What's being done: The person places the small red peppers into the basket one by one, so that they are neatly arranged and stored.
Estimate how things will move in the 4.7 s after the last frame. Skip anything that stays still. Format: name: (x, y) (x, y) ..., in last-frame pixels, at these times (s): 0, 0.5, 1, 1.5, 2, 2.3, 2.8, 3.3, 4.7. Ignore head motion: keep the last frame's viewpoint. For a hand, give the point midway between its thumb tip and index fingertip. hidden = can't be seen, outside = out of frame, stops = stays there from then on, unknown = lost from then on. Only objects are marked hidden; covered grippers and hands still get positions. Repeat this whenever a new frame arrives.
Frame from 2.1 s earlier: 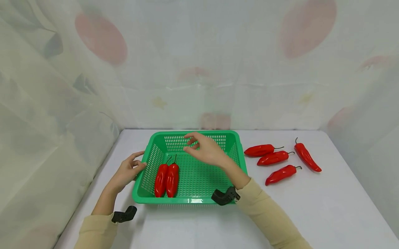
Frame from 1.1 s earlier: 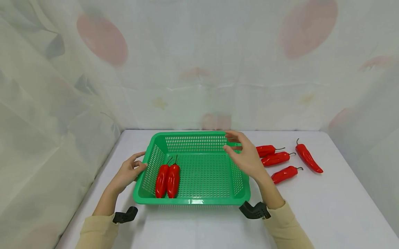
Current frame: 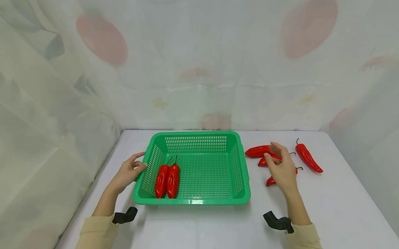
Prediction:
small red pepper: (272, 181) (272, 181) (272, 181) (283, 176) stops
right hand: (266, 149) (285, 157) (293, 165) (292, 169) (289, 171) stops

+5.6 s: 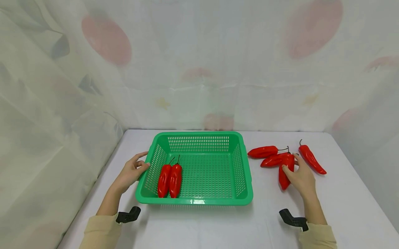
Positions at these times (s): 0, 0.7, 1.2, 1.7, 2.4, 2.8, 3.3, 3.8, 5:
small red pepper: (286, 171) (278, 163) (271, 155) (255, 143) (236, 145) (227, 146) (218, 149) (211, 154) (197, 163)
right hand: (286, 161) (276, 154) (267, 145) (251, 133) (230, 134) (221, 135) (213, 138) (205, 143) (191, 152)

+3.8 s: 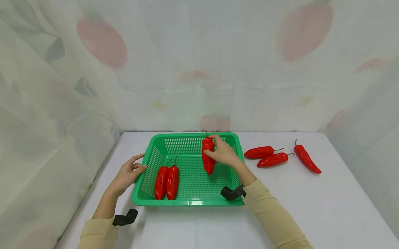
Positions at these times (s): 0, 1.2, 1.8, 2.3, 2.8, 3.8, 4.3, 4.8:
small red pepper: (208, 155) (195, 164) (190, 170) (186, 174) (186, 178) (184, 181) stops
right hand: (202, 145) (188, 154) (183, 158) (180, 163) (179, 166) (179, 169) stops

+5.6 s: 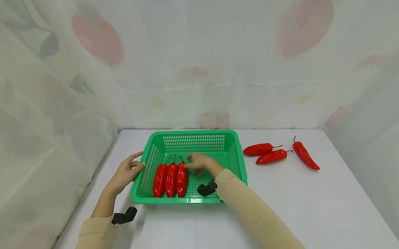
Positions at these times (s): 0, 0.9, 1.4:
right hand: (180, 163) (178, 154) (183, 145)

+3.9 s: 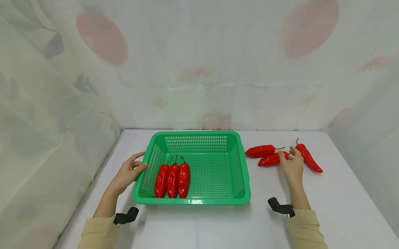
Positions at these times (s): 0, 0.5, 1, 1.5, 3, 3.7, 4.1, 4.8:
right hand: (284, 149) (283, 154) (281, 156) (281, 154) stops

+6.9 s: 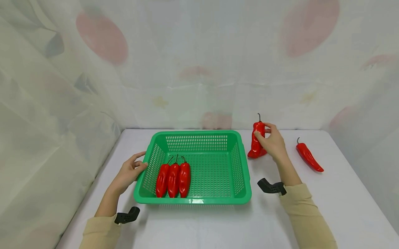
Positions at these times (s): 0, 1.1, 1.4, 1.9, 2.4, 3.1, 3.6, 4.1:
small red pepper: (257, 138) (229, 143) (222, 146) (213, 153) (207, 160) (202, 168) (198, 174) (197, 176)
right hand: (258, 128) (225, 131) (217, 134) (208, 141) (201, 148) (196, 156) (192, 162) (191, 164)

